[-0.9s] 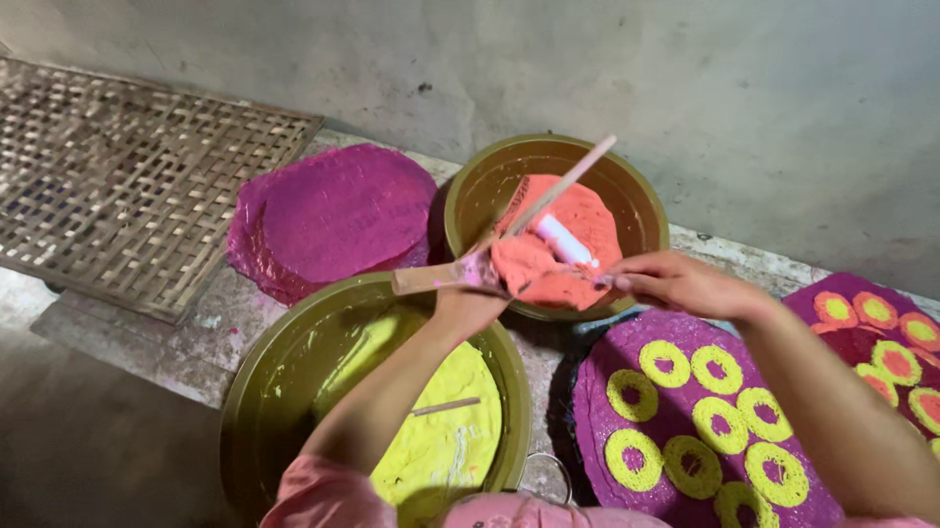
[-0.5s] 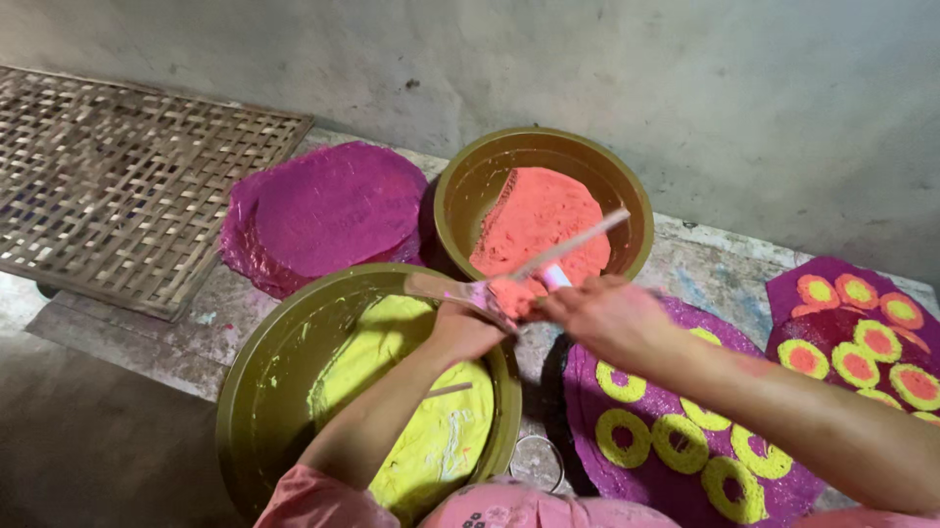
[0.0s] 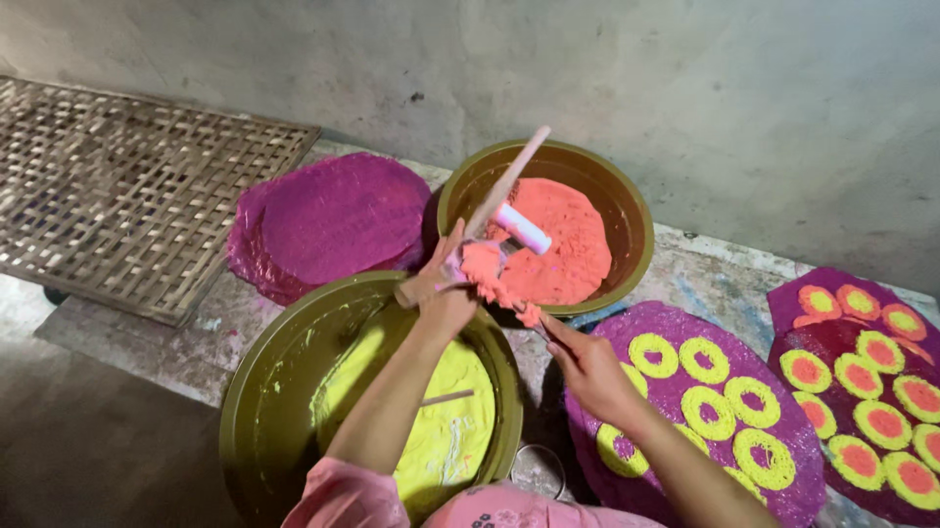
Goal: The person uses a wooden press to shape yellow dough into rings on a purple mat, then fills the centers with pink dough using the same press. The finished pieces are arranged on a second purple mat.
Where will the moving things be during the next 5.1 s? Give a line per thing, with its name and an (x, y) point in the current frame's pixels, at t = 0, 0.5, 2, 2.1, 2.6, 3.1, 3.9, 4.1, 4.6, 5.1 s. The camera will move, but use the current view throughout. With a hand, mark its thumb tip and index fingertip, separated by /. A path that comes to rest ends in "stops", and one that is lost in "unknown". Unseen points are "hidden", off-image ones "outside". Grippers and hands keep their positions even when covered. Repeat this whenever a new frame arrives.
wooden dough press: (477, 257) (480, 253) (496, 294) (496, 302) (462, 245) (429, 216) (622, 441) (682, 482) (796, 465) (746, 451)
thin dough spatula: (538, 327) (561, 317) (568, 312) (571, 317) (521, 316) (546, 300) (530, 268) stops
left hand: (493, 271)/(490, 233) (482, 274)/(468, 222) (506, 310)/(504, 266) (504, 313)/(502, 269) (476, 264)/(456, 212) (453, 227)/(434, 211) (625, 453)/(619, 418) (658, 507)/(675, 475) (700, 376)/(773, 321) (646, 371)/(683, 338)
right hand: (552, 347)/(543, 312) (573, 334)/(570, 317) (548, 321)/(545, 311) (552, 336)/(541, 315) (542, 340)/(525, 303) (548, 309)/(538, 295) (691, 502)/(711, 461) (727, 521)/(734, 481) outside (848, 497)/(769, 504)

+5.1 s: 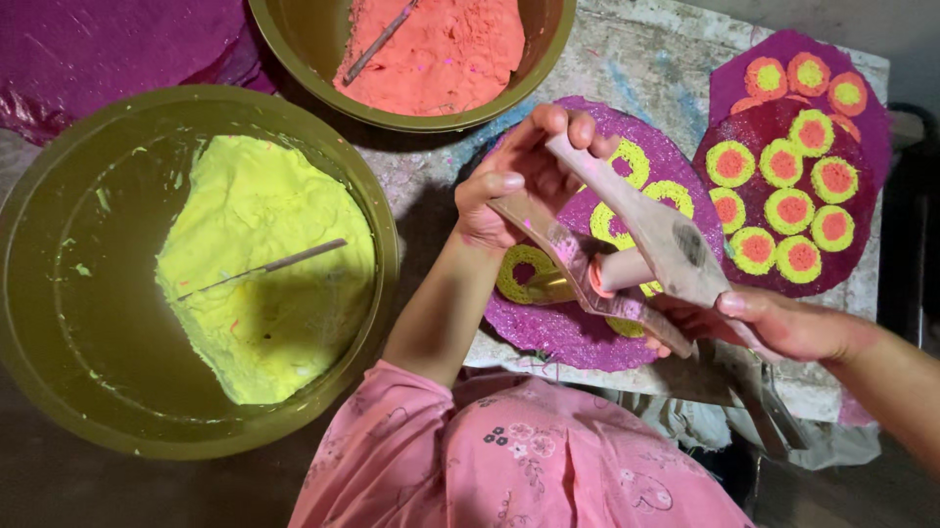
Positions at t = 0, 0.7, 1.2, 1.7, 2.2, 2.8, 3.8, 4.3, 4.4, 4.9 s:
wooden dough press: (624, 264) (588, 253) (579, 256) (663, 261) (644, 253) (788, 294) (625, 286) (601, 281) (595, 280) (671, 299)
left hand: (506, 185)/(557, 132) (464, 156)/(489, 149) (469, 148)/(500, 146) (573, 140)/(599, 141) (571, 123)/(601, 137) (504, 313)/(461, 266) (518, 176)/(543, 185) (496, 180)/(515, 189) (495, 174)/(517, 185) (582, 187)/(601, 193)
right hand: (720, 296)/(647, 303) (646, 284)/(633, 312) (629, 289)/(611, 312) (717, 300)/(673, 322) (685, 296)/(654, 315) (807, 402)/(730, 312) (681, 309)/(650, 349) (639, 313)/(635, 341) (634, 314)/(616, 320) (710, 336)/(691, 370)

